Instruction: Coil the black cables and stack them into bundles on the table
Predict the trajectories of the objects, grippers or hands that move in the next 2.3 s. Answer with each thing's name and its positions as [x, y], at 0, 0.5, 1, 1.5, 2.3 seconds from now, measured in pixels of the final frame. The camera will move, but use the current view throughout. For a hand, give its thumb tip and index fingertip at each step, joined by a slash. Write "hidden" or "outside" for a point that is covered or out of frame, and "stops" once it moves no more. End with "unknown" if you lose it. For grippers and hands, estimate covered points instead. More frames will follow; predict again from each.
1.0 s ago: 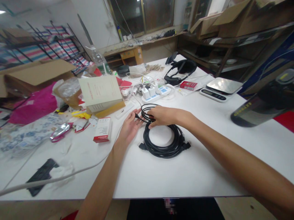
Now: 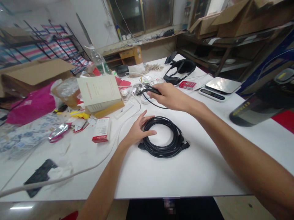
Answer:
black cable: [151, 94] [146, 93] [150, 138] [148, 137] [157, 126]
black cable: [163, 138] [163, 138] [155, 129] [156, 128] [163, 121]
left hand: [156, 132]/[150, 111] [152, 128]/[152, 117] [149, 119]/[149, 115] [143, 115]/[145, 111] [149, 120]/[146, 110]
right hand: [147, 94]/[153, 99] [149, 105]/[152, 107] [152, 158]/[160, 145] [152, 155]/[158, 141] [154, 140]/[159, 129]

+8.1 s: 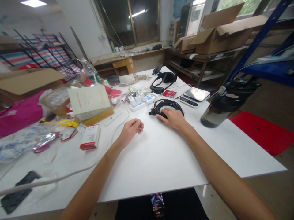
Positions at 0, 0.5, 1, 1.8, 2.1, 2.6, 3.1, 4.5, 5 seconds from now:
black cable: [165, 107] [170, 98] [135, 95] [139, 119] [135, 122] [134, 123] [138, 119] [146, 109] [136, 123]
black cable: [168, 109] [154, 115] stops
left hand: [141, 121]/[141, 126] [131, 118]/[134, 121] [135, 121]/[138, 119] [138, 124]/[140, 122] [139, 123]/[140, 123] [139, 123]/[141, 123] [138, 129]/[139, 129] [123, 121]/[124, 117] [122, 115]/[129, 117]
right hand: [157, 116]/[162, 116] [166, 102]/[167, 108] [142, 86]/[140, 98] [137, 138]/[136, 128] [135, 143]/[137, 135] [135, 142]/[136, 136] [139, 129]/[144, 126] unknown

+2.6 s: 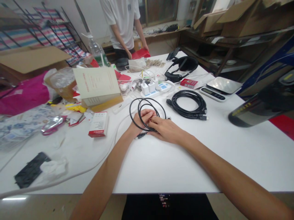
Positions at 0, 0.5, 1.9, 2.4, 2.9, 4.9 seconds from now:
black cable: [147, 113] [152, 109] [163, 98] [150, 114] [151, 108] [159, 136]
left hand: [154, 113]/[155, 114] [153, 119]/[153, 120] [135, 110]/[136, 106] [134, 102]/[142, 106] [142, 106]/[140, 105] [181, 161]/[191, 150]
right hand: [148, 134]/[148, 127] [153, 121]/[158, 118] unknown

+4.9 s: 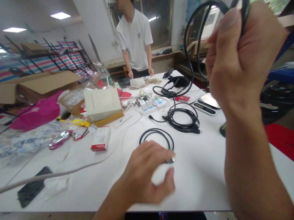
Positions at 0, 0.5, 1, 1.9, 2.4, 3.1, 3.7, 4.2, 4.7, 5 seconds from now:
black cable: hidden [153, 97] [163, 94] [143, 117] [142, 132] [159, 158] [163, 164] stops
flat white packet: [123, 120] [123, 120] [123, 120] [123, 120] [123, 120] [123, 120] [123, 120] [123, 116] [81, 143] [80, 149]
left hand: [168, 172]/[173, 162] [146, 131]/[146, 131] [146, 132]/[146, 132] [141, 126]/[137, 123] [138, 124]/[140, 126] [143, 129]/[139, 137] [95, 135]/[97, 136] [125, 120]/[125, 119] [83, 142]/[79, 144] [80, 153]/[79, 152]

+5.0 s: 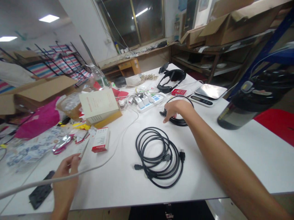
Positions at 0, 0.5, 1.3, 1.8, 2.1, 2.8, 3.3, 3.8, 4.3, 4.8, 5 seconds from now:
black cable: [153, 151] [158, 149] [162, 140] [157, 137] [152, 144] stops
black cable: [161, 158] [164, 155] [167, 143] [159, 138] [153, 145] stops
black cable: [179, 112] [180, 111] [170, 75] [165, 64] [152, 83] [146, 95] [136, 106] [141, 110] [140, 114] [131, 127] [132, 128]
left hand: [81, 156]/[81, 154] [156, 169]/[147, 152] [155, 132]/[156, 125] [148, 127]/[148, 122] [151, 124]/[148, 119] [138, 127]/[140, 118] [135, 121]/[135, 118] [137, 120]/[138, 118] [134, 118]/[137, 117] [136, 117]/[140, 117] [134, 116]/[140, 118]
right hand: [165, 123]/[171, 116] [169, 113]/[171, 114] [177, 59]/[176, 62] [180, 39]/[173, 52] [158, 64]/[158, 72] [151, 73]/[157, 79] [141, 78]/[150, 86] [149, 57]/[148, 68] [144, 63]/[148, 73] [148, 138]/[146, 132] [150, 138]/[150, 130]

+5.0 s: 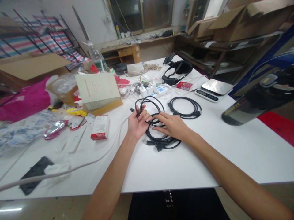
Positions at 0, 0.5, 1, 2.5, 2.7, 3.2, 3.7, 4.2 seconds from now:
black cable: [162, 137] [162, 137] [162, 137] [155, 126] [153, 122] [156, 122] [162, 133] [164, 139]
black cable: [164, 138] [164, 138] [164, 138] [156, 126] [153, 122] [156, 122] [163, 133] [165, 139]
black cable: [149, 110] [154, 111] [155, 123] [156, 124] [154, 121] [156, 120] [162, 130] [164, 137]
left hand: [138, 104]/[145, 106] [143, 104]/[148, 107] [146, 117]/[146, 109] [147, 121]/[152, 111] [146, 119]/[150, 109] [148, 119]/[152, 109] [154, 122]/[156, 114] [154, 114]/[155, 119]
right hand: [154, 128]/[153, 120] [158, 119]/[164, 122] [149, 144]/[162, 135] [155, 151]/[163, 136] [156, 144]/[163, 131] [157, 131]/[167, 129] [171, 105]/[176, 112] [170, 111]/[175, 110]

